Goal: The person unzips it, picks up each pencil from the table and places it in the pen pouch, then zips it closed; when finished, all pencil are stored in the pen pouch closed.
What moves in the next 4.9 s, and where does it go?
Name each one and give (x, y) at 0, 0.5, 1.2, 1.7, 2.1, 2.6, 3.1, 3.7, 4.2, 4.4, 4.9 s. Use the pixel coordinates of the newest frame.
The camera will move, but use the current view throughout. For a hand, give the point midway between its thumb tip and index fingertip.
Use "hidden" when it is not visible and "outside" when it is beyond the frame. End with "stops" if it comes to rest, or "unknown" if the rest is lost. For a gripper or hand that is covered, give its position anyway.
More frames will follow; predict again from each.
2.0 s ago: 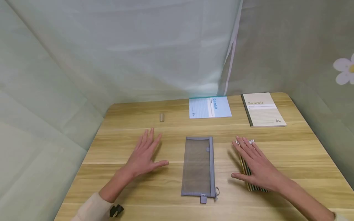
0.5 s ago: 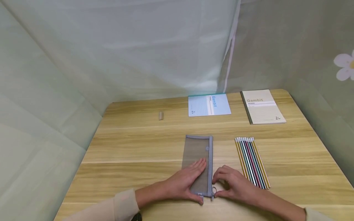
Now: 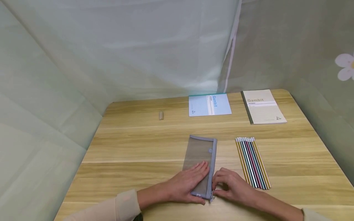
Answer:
gray mesh zipper pen pouch: (199, 166) (201, 162) (201, 157) (201, 154) (202, 153) (203, 152) (199, 146) (199, 149) stops
left hand: (202, 185) (203, 184) (202, 178) (199, 174) (195, 172) (183, 169) (171, 156) (168, 155) (179, 160) (186, 160) (191, 157)
right hand: (207, 193) (207, 189) (204, 182) (206, 172) (213, 158) (228, 140) (230, 142) (229, 152) (228, 156) stops

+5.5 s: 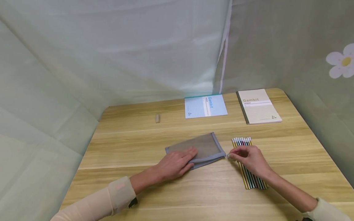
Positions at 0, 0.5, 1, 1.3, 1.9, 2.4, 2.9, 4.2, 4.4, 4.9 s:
gray mesh zipper pen pouch: (196, 152) (194, 154) (192, 155) (191, 154) (190, 153) (189, 153) (189, 151) stops
yellow striped pencil: (259, 162) (259, 162) (259, 162) (259, 162) (259, 162) (259, 161) (259, 161) (254, 148) (240, 147) (213, 148)
left hand: (189, 159) (188, 158) (187, 155) (186, 153) (183, 150) (183, 147) (182, 146) (180, 143) stops
right hand: (224, 156) (230, 149) (245, 138) (250, 141) (250, 149) (250, 149) (250, 149) (244, 132) (231, 132) (209, 135)

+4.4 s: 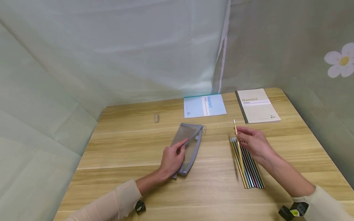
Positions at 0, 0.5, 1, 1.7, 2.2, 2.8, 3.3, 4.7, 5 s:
gray mesh zipper pen pouch: (186, 149) (187, 149) (188, 148) (188, 148) (188, 147) (188, 146) (188, 141) stops
yellow striped pencil: (239, 147) (212, 147) (199, 147) (197, 146) (196, 144) hidden hidden hidden hidden
left hand: (180, 143) (181, 143) (182, 141) (183, 140) (184, 140) (183, 138) (179, 133) stops
right hand: (231, 131) (208, 135) (197, 136) (192, 136) (192, 135) (193, 134) (221, 134) (248, 149) (248, 149)

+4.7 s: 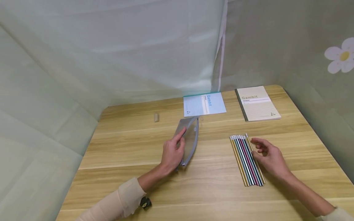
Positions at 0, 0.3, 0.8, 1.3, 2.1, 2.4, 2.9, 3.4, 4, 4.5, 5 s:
yellow striped pencil: (255, 158) (256, 157) (258, 154) (260, 152) (245, 145) (229, 141) (207, 138) (196, 137) (191, 138) (189, 139) hidden
right hand: (247, 147) (248, 147) (249, 146) (250, 143) (235, 131) (222, 129) (204, 128) (194, 129) (188, 133) stops

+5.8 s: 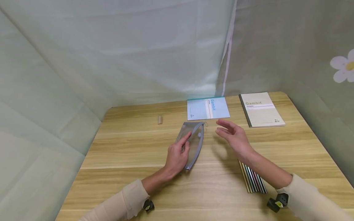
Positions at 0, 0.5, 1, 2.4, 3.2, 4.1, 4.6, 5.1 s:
black striped pencil: (255, 164) (255, 164) (255, 164) (259, 166) (262, 162) (264, 158) (241, 151) (211, 144)
right hand: (212, 125) (234, 130) (247, 143) (249, 155) (251, 153) (252, 144) (232, 138) (209, 134)

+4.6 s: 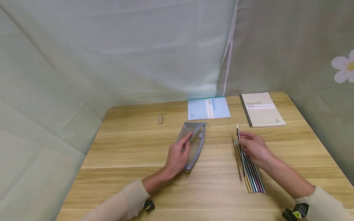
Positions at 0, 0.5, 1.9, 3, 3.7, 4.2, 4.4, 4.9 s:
black striped pencil: (241, 151) (212, 143) (194, 144) hidden hidden hidden hidden hidden
right hand: (233, 138) (209, 133) (191, 137) (219, 132) (244, 142) (246, 153) stops

